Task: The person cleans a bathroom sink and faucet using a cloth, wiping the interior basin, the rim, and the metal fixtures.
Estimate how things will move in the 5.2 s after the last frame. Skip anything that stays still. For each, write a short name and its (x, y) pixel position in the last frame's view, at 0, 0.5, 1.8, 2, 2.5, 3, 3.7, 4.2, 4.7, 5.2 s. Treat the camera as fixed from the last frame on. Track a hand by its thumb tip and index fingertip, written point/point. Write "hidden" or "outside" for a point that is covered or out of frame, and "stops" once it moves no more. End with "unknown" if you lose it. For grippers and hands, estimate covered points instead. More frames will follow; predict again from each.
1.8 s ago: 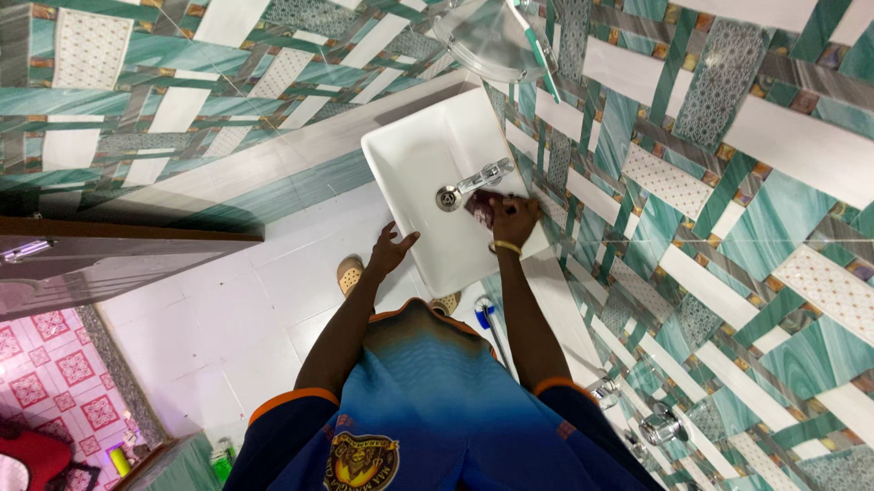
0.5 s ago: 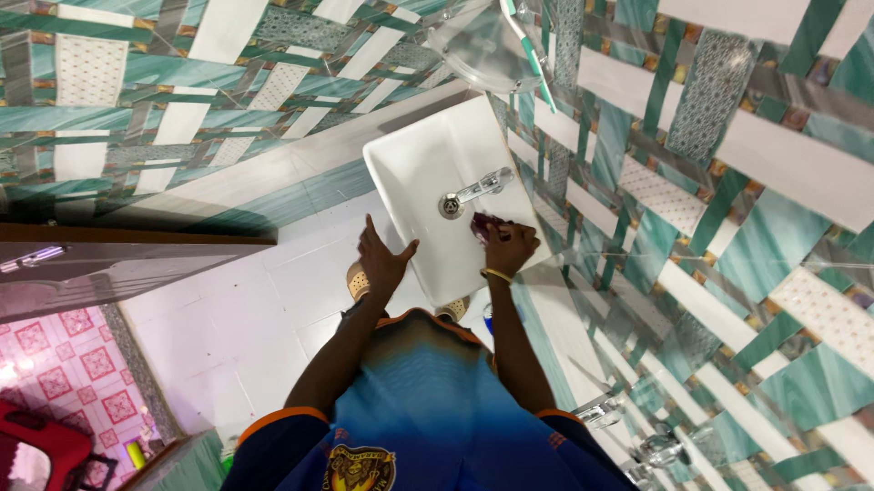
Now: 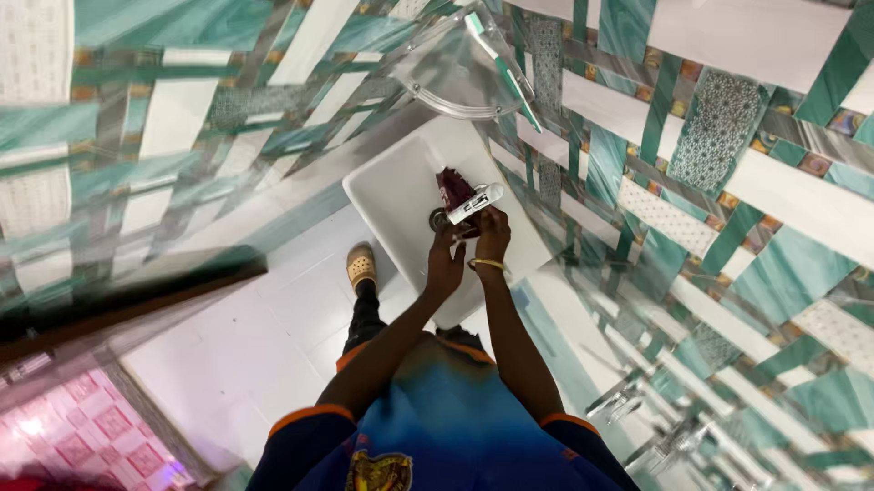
maroon cloth: (455, 191) (466, 144) (465, 158) (439, 154) (445, 159) (467, 161) (458, 149) (453, 155) (447, 140) (466, 188)
left hand: (462, 243)/(455, 220) (458, 187)/(472, 152) (447, 178)/(467, 161) (427, 153)/(436, 134) (434, 160)/(448, 140) (449, 179)/(469, 162) (444, 163)/(460, 137) (431, 169)/(459, 159) (434, 137)/(451, 114) (452, 224)/(453, 219)
right hand: (483, 209)/(484, 203) (466, 207)/(486, 193) (444, 212)/(473, 202) (444, 211)/(475, 200) (448, 210)/(477, 201) (448, 208)/(477, 198) (452, 205)/(479, 197) (454, 202)/(483, 194) stops

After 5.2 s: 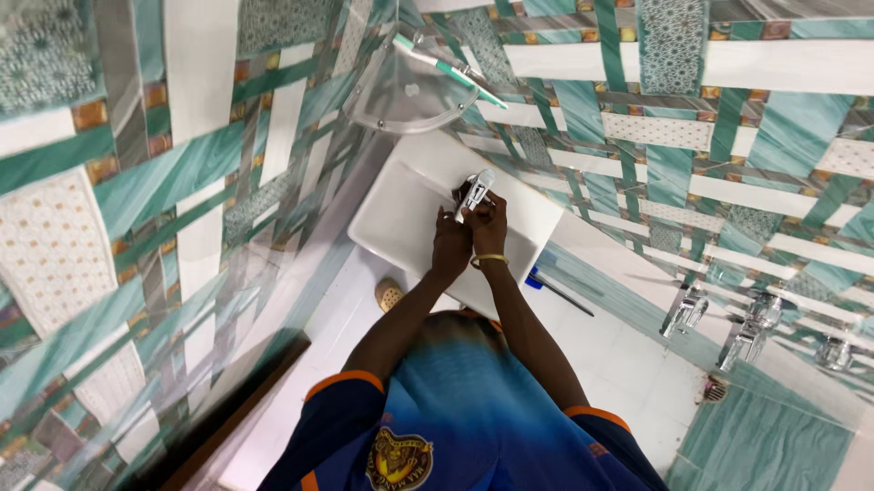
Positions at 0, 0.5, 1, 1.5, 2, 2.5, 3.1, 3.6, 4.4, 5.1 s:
maroon cloth: (463, 195) (426, 181) (476, 235) (494, 239) (507, 236) (475, 244) (415, 252) (444, 264) (404, 206) (405, 208)
left hand: (466, 233)/(465, 228) (465, 201)/(434, 181) (506, 244)/(467, 230) (510, 256)/(488, 236) (430, 290)/(412, 274) (410, 259)/(363, 245) (403, 260)/(357, 251) (402, 263)/(356, 252) (397, 266)/(349, 254) (396, 263)/(349, 252)
right hand: (463, 209)/(484, 191) (458, 216)/(477, 193) (502, 226)/(499, 208) (503, 257)/(494, 247) (519, 252)/(503, 238) (469, 265)/(471, 237) (414, 263)/(417, 238) (435, 283)/(435, 255) (389, 223)/(399, 193) (411, 232)/(410, 200)

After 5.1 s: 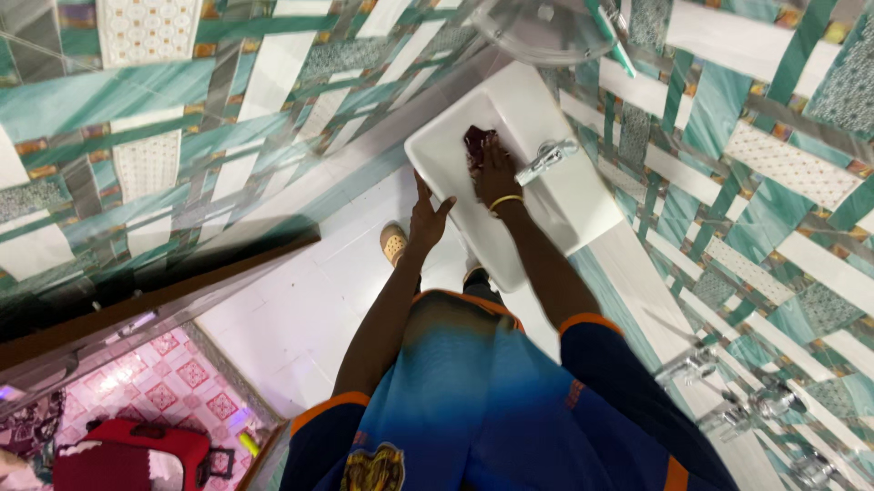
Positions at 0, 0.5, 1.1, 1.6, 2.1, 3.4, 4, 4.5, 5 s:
maroon cloth: (479, 146) (446, 159) (456, 186) (465, 195) (479, 214) (488, 235) (481, 219) (485, 227) (497, 250)
left hand: (453, 196)/(413, 164) (450, 202)/(413, 171) (455, 200)/(415, 168) (456, 198)/(419, 167) (460, 199)/(422, 168) (462, 206)/(426, 174) stops
right hand: (474, 172)/(487, 140) (450, 170)/(453, 145) (463, 195)/(460, 194) (470, 207)/(465, 193) (483, 224)/(475, 205) (489, 243)/(482, 222) (483, 230)/(478, 213) (490, 236)/(485, 227) (495, 260)/(486, 240)

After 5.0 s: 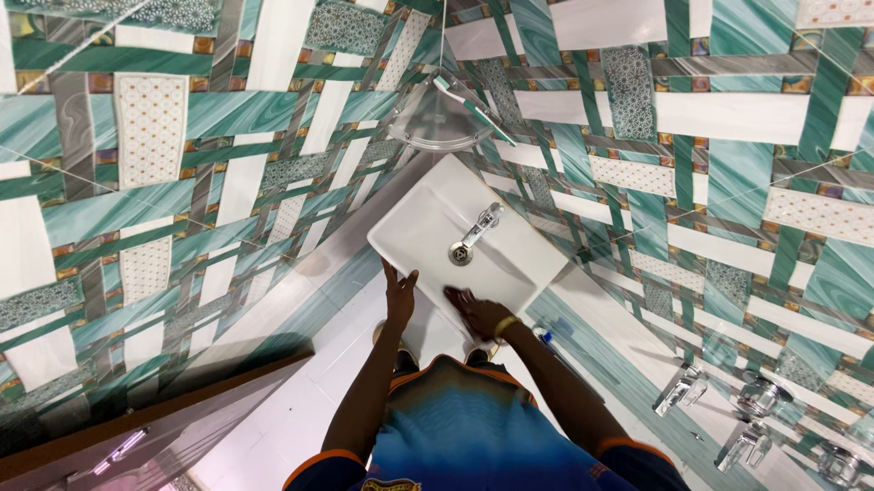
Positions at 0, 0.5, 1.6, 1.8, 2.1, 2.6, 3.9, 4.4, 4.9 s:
maroon cloth: (460, 303) (466, 305) (434, 260) (439, 269) (414, 240) (397, 227) (398, 224) (408, 245) (390, 226)
left hand: (417, 270)/(380, 251) (415, 270)/(381, 252) (392, 222)/(376, 207) (378, 206)/(377, 205) (366, 205)/(371, 212) (361, 207)/(366, 207) stops
right hand: (461, 313)/(449, 297) (468, 325)/(459, 310) (440, 282)/(428, 262) (449, 289)/(441, 273) (419, 264)/(413, 241) (408, 257)/(387, 230) (397, 250)/(400, 220) (417, 264)/(415, 247) (389, 252)/(393, 226)

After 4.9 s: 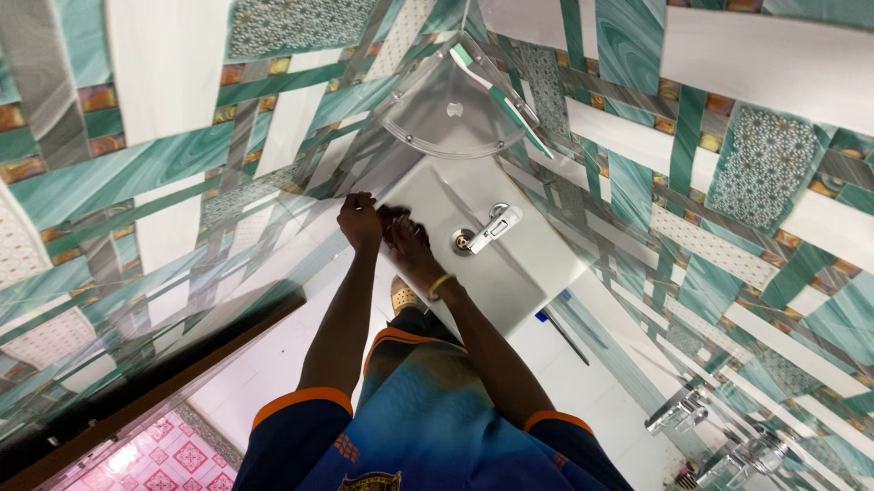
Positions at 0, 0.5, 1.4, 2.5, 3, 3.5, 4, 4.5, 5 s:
maroon cloth: (396, 222) (457, 299) (482, 312) (538, 250) (551, 263) (546, 261) (537, 255) (546, 241) (549, 252)
right hand: (392, 253)/(399, 221) (463, 302)/(460, 297) (478, 327)/(472, 318) (508, 274)/(522, 243) (515, 277)/(538, 250) (535, 265)/(538, 260) (533, 264)/(532, 252) (519, 249)/(535, 223) (517, 265)/(547, 237)

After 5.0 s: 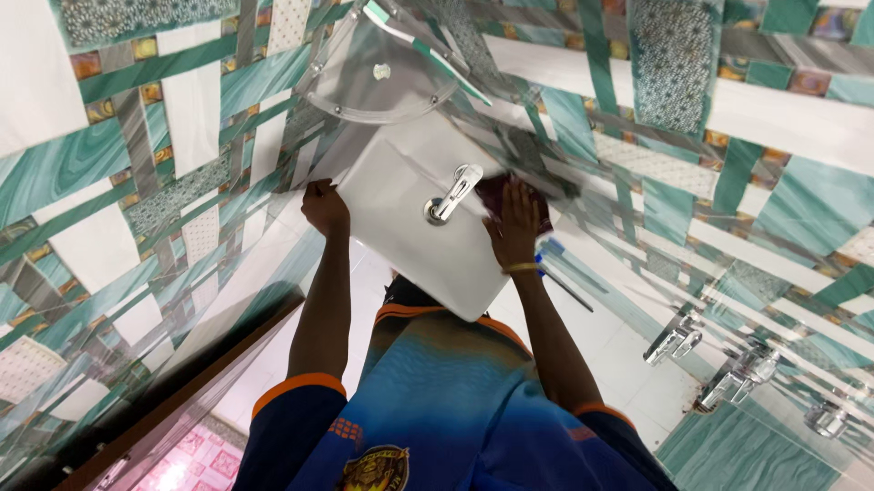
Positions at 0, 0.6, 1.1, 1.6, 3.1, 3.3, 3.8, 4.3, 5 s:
maroon cloth: (512, 200) (502, 199) (504, 195) (504, 200) (503, 216) (506, 210) (509, 225) (491, 217) (494, 225)
right hand: (483, 220)/(507, 185) (463, 216)/(491, 178) (466, 218)/(492, 177) (475, 229)/(496, 187) (478, 243)/(497, 201) (473, 238)/(500, 195) (484, 254)/(501, 210) (456, 242)/(479, 198) (470, 256)/(488, 212)

